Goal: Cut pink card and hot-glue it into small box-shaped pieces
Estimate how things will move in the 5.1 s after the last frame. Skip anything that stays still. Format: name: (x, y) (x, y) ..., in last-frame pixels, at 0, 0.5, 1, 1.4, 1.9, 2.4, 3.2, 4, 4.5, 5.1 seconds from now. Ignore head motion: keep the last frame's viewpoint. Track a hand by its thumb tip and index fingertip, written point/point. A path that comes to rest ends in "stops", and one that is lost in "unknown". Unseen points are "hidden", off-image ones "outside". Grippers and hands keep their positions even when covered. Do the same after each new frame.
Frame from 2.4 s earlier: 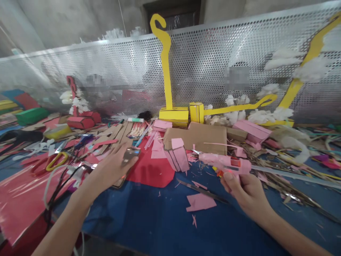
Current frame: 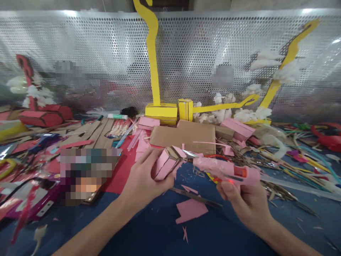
pink hot glue gun: (228, 171) (227, 168) (226, 167) (230, 168) (226, 169) (225, 170) (225, 164) (213, 170) (215, 173) (215, 174)
pink-covered cardboard box: (168, 164) (168, 163) (169, 163) (168, 162) (169, 163) (168, 162) (160, 167) (164, 169) (166, 172) (165, 174)
left hand: (170, 171)/(169, 155) (171, 170)/(169, 155) (171, 172)/(169, 154) (171, 170)/(170, 153) (171, 171)/(169, 154) (171, 171)/(167, 154) (163, 153)/(163, 153) (165, 154)/(166, 152) (166, 156)/(167, 154) (166, 156)/(165, 155)
right hand: (221, 182)/(226, 199) (219, 179)/(225, 197) (219, 178)/(225, 197) (223, 179)/(227, 199) (220, 180)/(224, 198) (219, 179)/(223, 198) (221, 174)/(228, 199) (213, 179)/(224, 201) (215, 184)/(224, 204) (214, 185)/(223, 206)

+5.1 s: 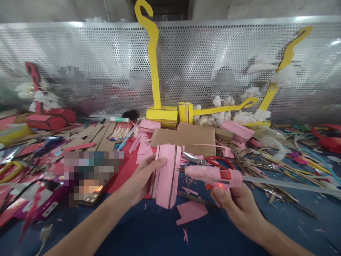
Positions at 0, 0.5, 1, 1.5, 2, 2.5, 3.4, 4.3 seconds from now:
pink hot glue gun: (214, 175) (214, 176) (214, 177) (217, 174) (222, 171) (225, 171) (225, 168) (225, 173)
pink-covered cardboard box: (166, 176) (166, 177) (167, 178) (167, 181) (168, 184) (167, 186) (166, 189) (160, 192)
left hand: (167, 158)/(166, 157) (169, 158)/(168, 157) (167, 158)/(166, 159) (167, 161)/(166, 158) (169, 165)/(167, 160) (171, 166)/(170, 161) (167, 158)/(172, 164) (161, 153)/(177, 174)
right hand: (213, 186)/(222, 207) (213, 187)/(222, 208) (213, 187)/(222, 209) (215, 184)/(223, 206) (219, 181)/(226, 205) (222, 182)/(227, 205) (222, 178)/(228, 202) (222, 183)/(227, 204)

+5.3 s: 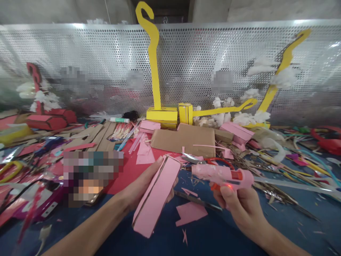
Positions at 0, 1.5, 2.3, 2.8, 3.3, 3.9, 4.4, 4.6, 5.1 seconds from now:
pink hot glue gun: (223, 175) (224, 177) (223, 178) (221, 179) (222, 179) (222, 180) (215, 177) (217, 171) (210, 175)
pink-covered cardboard box: (157, 196) (157, 195) (156, 194) (156, 197) (156, 196) (155, 199) (153, 201) stops
left hand: (163, 156)/(174, 180) (163, 154)/(179, 175) (162, 153)/(180, 167) (164, 154)/(180, 177) (164, 155)/(173, 182) (167, 165)/(175, 191) (169, 166)/(174, 198) (169, 168)/(180, 198) (169, 171)/(178, 199)
right hand: (221, 184)/(227, 208) (221, 187)/(223, 206) (221, 188)/(225, 210) (218, 189)/(224, 211) (219, 189)/(223, 212) (220, 189)/(222, 210) (220, 186)/(227, 216) (222, 179)/(230, 210) (216, 180)/(225, 209)

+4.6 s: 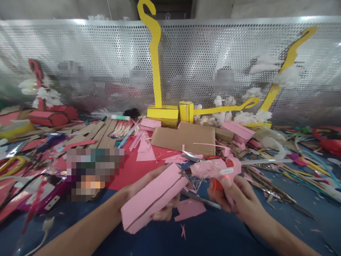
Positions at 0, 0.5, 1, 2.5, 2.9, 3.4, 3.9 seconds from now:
pink hot glue gun: (216, 169) (210, 172) (207, 171) (218, 157) (217, 157) (220, 157) (236, 148)
pink-covered cardboard box: (154, 198) (152, 197) (152, 198) (159, 169) (159, 170) (167, 164) (175, 163)
left hand: (169, 165)/(179, 194) (169, 168)/(177, 195) (170, 164)/(178, 192) (161, 152)/(171, 158) (160, 151)/(173, 161) (175, 176)/(170, 155) (176, 173)/(175, 154)
right hand: (221, 177)/(228, 207) (215, 178)/(223, 206) (213, 176)/(220, 202) (224, 160)/(225, 189) (222, 162)/(222, 189) (224, 163)/(224, 194) (238, 154)/(231, 175)

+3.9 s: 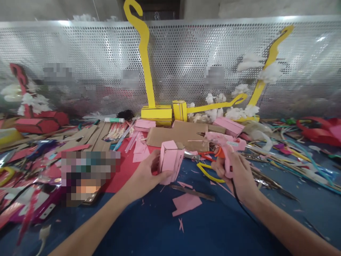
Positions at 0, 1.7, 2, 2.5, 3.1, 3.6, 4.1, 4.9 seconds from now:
pink hot glue gun: (226, 143) (280, 162) stops
pink-covered cardboard box: (170, 161) (157, 150) (156, 150) (158, 152) (156, 149) (161, 152) (163, 161) (170, 172)
small pink card square: hidden hidden hidden hidden hidden (195, 142) (197, 157) (187, 170)
left hand: (171, 171)/(170, 152) (163, 157)/(156, 143) (162, 157)/(156, 143) (163, 158)/(157, 142) (160, 156)/(154, 140) (163, 160)/(160, 144) (167, 169)/(165, 150) (169, 179)/(176, 162)
right hand: (227, 148)/(222, 168) (274, 168)/(291, 181) (286, 175)/(292, 175) (207, 151)/(203, 153) (194, 159)/(193, 154) (199, 140)/(197, 141) (198, 151)/(194, 151) (186, 163)/(188, 163)

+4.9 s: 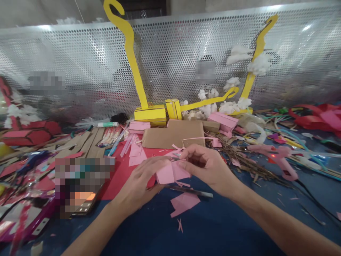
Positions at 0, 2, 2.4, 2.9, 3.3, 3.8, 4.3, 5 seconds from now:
pink hot glue gun: (272, 153) (265, 147) (238, 138) (192, 137) (208, 148) (210, 165) (207, 176) (207, 178)
pink-covered cardboard box: (164, 174) (148, 154) (151, 155) (150, 158) (158, 162) (161, 167) (162, 170) (162, 170)
left hand: (164, 180)/(169, 163) (150, 155)/(142, 142) (153, 160)/(146, 144) (154, 164)/(152, 148) (158, 169)/(158, 152) (158, 173)/(161, 156) (159, 174)/(160, 159) (158, 173)/(161, 161)
right hand: (179, 163)/(181, 163) (264, 153)/(285, 162) (242, 148)/(244, 157) (201, 144)/(205, 160) (211, 159)/(217, 172) (205, 177)/(210, 181) (201, 184)/(200, 180) (201, 183)/(205, 184)

